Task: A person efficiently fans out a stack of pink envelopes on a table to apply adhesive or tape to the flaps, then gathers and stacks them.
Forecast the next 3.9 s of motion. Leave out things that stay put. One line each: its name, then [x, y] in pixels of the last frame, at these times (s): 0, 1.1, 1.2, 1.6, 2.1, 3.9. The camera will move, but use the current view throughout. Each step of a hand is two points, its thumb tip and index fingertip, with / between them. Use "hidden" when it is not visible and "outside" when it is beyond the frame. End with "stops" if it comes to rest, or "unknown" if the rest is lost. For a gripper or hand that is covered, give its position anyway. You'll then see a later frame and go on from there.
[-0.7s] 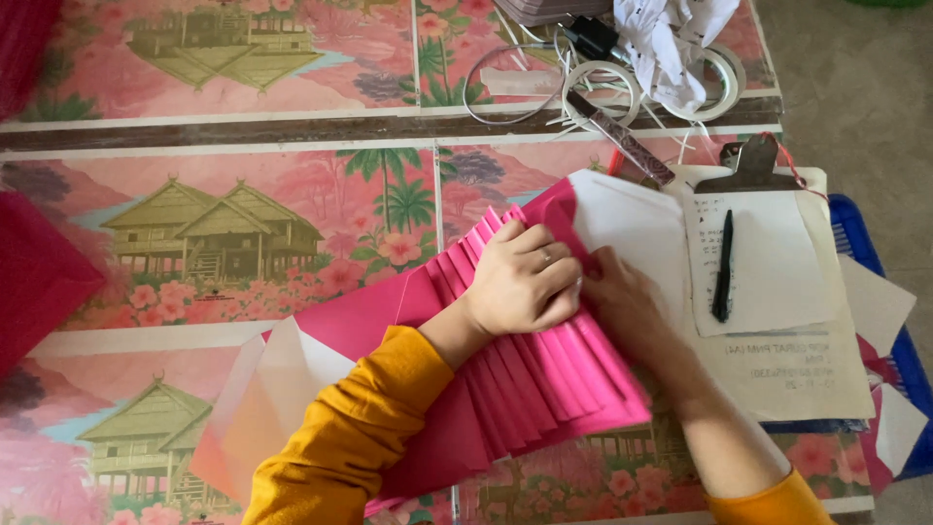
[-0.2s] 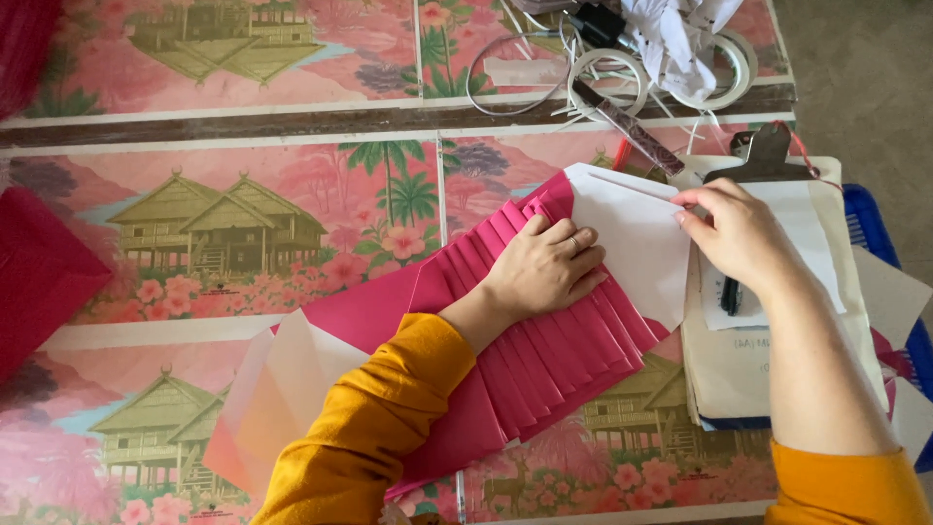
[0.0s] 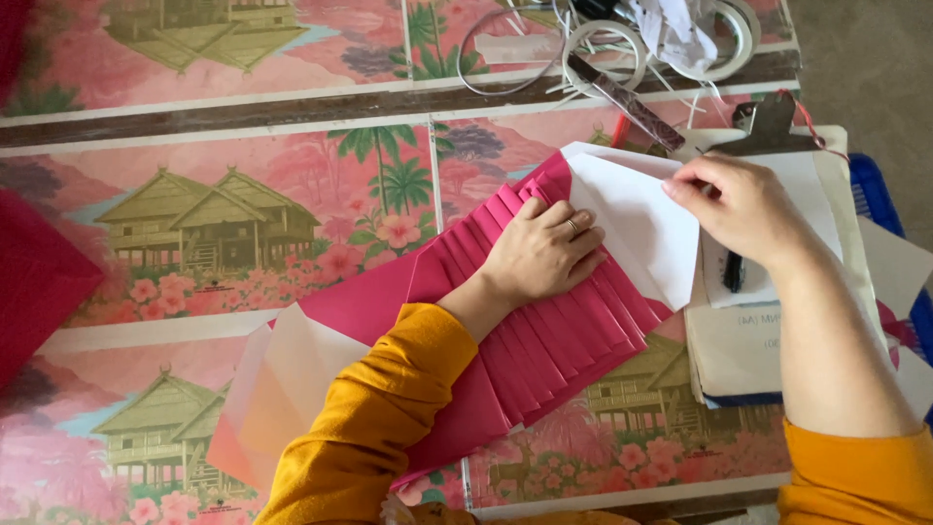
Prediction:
fanned stack of pink envelopes: [488, 314] [463, 343] [444, 344] [432, 342] [428, 343] [445, 349]
thin white tape backing strip: [630, 169] [602, 199] [588, 212] [584, 213] [598, 210] hidden
left hand: [605, 252]/[595, 233] [594, 275]/[582, 266] [566, 288]/[554, 279] [552, 295]/[546, 282] [550, 295]/[548, 281] [548, 295]/[555, 274]
right hand: [675, 185]/[670, 190] [648, 228]/[635, 214] [634, 232]/[626, 225] [620, 233]/[615, 226] [638, 211]/[641, 203] [863, 383]/[857, 359]

